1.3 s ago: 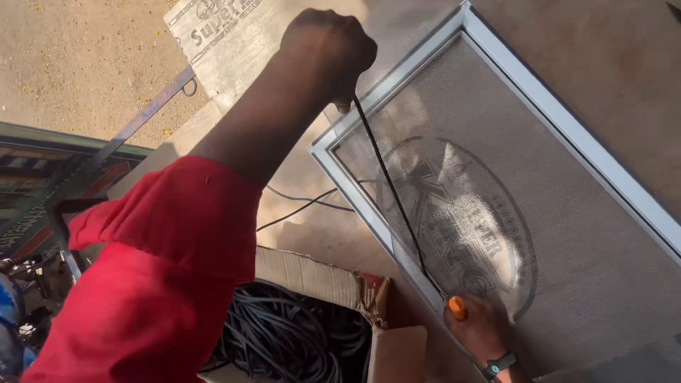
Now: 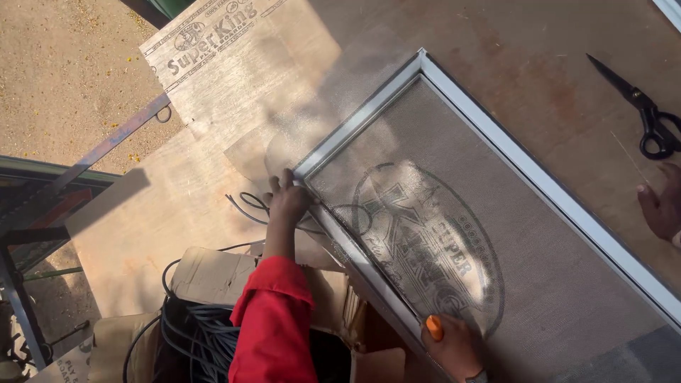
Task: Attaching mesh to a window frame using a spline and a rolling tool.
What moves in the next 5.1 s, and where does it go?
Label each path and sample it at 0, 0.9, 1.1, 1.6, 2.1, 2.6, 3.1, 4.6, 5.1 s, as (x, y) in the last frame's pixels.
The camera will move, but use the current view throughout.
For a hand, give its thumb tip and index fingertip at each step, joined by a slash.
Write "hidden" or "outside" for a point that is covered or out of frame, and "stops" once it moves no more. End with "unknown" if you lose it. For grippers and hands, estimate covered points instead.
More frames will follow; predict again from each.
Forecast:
orange-handled spline roller: (433, 327) (416, 304) (423, 316) (403, 285) (394, 292) (394, 293) (358, 254) (311, 221) (357, 248)
black rubber spline cord: (346, 231) (327, 221) (325, 222) (326, 219) (315, 220) (316, 220) (309, 220) (294, 220) (306, 218)
left hand: (318, 200)/(313, 198) (297, 182)/(296, 186) (301, 187)/(291, 191) (302, 186)/(294, 188) (301, 190)/(287, 193) (299, 193)/(285, 189) (292, 192)/(279, 182) (282, 215)/(275, 204) (279, 201)/(276, 201)
right hand: (423, 326)/(427, 326) (395, 311)/(399, 306) (395, 312)/(398, 306) (374, 287)/(378, 284) (373, 295)/(376, 289) (366, 289)/(369, 282) (340, 260)/(346, 256) (306, 224)/(315, 224) (334, 254)/(338, 247)

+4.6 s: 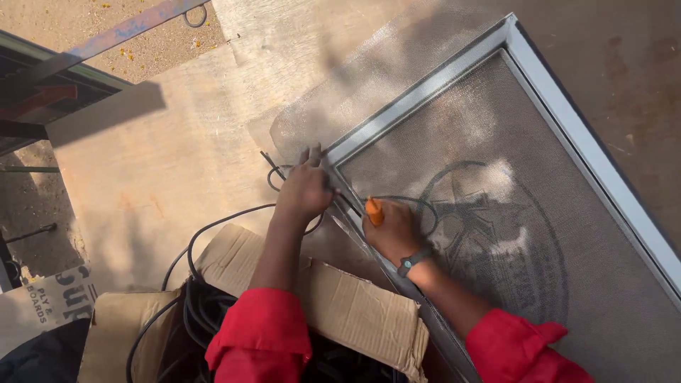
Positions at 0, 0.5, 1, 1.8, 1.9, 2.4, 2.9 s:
orange-handled spline roller: (372, 212) (427, 257) (430, 277) (415, 262) (432, 279) (373, 203) (382, 200)
left hand: (335, 195)/(326, 178) (331, 176)/(326, 174) (336, 168)/(325, 171) (326, 184)/(318, 186) (327, 184)/(318, 184) (325, 180)/(320, 176) (322, 177)/(317, 176)
right hand: (367, 215)/(375, 215) (399, 258)/(401, 249) (407, 271)/(414, 267) (396, 261)/(403, 257) (405, 275)/(410, 271) (357, 218)/(365, 217) (355, 213)/(362, 212)

